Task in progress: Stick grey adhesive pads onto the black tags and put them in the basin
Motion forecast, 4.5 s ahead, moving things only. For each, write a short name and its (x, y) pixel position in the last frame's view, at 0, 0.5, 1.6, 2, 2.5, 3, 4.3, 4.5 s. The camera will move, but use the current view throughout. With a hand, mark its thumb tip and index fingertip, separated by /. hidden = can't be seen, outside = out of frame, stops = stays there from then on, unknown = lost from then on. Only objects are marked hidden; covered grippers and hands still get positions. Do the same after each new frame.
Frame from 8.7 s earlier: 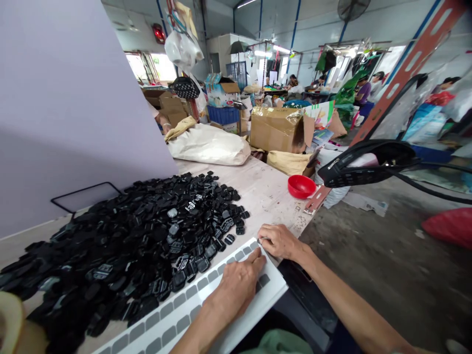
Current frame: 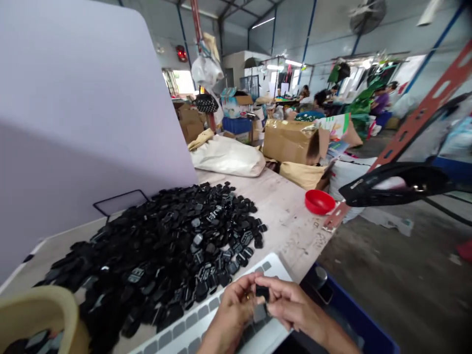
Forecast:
white sheet of grey adhesive pads: (218, 320) (218, 320) (218, 320) (222, 318) (222, 314) (213, 327) (199, 334) (199, 334)
black plastic tag: (262, 292) (257, 283) (264, 287) hidden hidden hidden (253, 279) (255, 279)
grey adhesive pad: (260, 312) (264, 280) (264, 287) hidden hidden hidden hidden hidden
grey adhesive pad: hidden hidden hidden hidden hidden (269, 260) (262, 292) (263, 289)
left hand: (267, 298)/(265, 276) (264, 292)/(261, 274) (273, 296)/(268, 279) (258, 277)/(260, 278) (268, 295)/(278, 300) (269, 298)/(279, 297) (257, 274)/(254, 280) (260, 285)/(255, 271)
right hand: (267, 307)/(251, 281) (278, 281)/(269, 272) (278, 289)/(269, 292) (292, 263)/(287, 265) (279, 259)/(277, 264) (275, 257)/(277, 261) (269, 289)/(254, 269) (272, 291)/(254, 276)

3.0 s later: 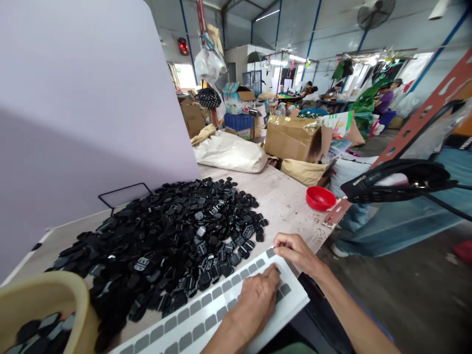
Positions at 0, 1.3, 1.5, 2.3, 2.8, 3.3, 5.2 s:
white sheet of grey adhesive pads: (218, 313) (198, 331) stops
grey adhesive pad: (271, 253) (264, 282) (264, 280) (265, 273) (260, 274) (261, 275) hidden
left hand: (270, 289)/(279, 288) (260, 265)/(256, 272) (263, 276)/(257, 263) (264, 283)/(260, 265) (267, 285)/(264, 266) (269, 279)/(267, 271) (136, 274)/(128, 262)
right hand: (276, 250)/(278, 255) (271, 279)/(256, 262) (273, 282)/(255, 268) (278, 272)/(269, 265) (275, 276)/(267, 275) (276, 279)/(266, 279) (284, 265)/(283, 269)

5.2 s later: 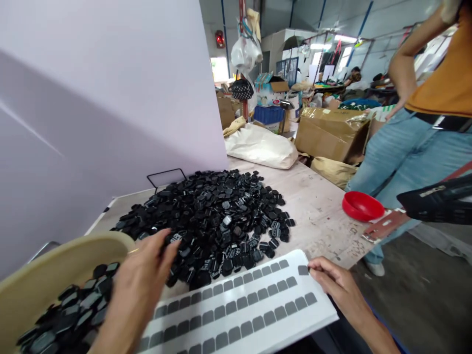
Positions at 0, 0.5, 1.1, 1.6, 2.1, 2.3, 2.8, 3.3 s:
grey adhesive pad: (303, 269) (301, 276) (288, 295) (274, 316) (276, 295) (269, 281) stops
small metal blade tool: hidden hidden hidden hidden (286, 296) (281, 282) stops
left hand: (174, 246)/(167, 234) (220, 225)/(227, 220) (263, 288)/(265, 276) (269, 294)/(266, 277) (277, 303)/(265, 278) (278, 296)/(259, 277) (280, 294)/(259, 275) (283, 295)/(260, 276)

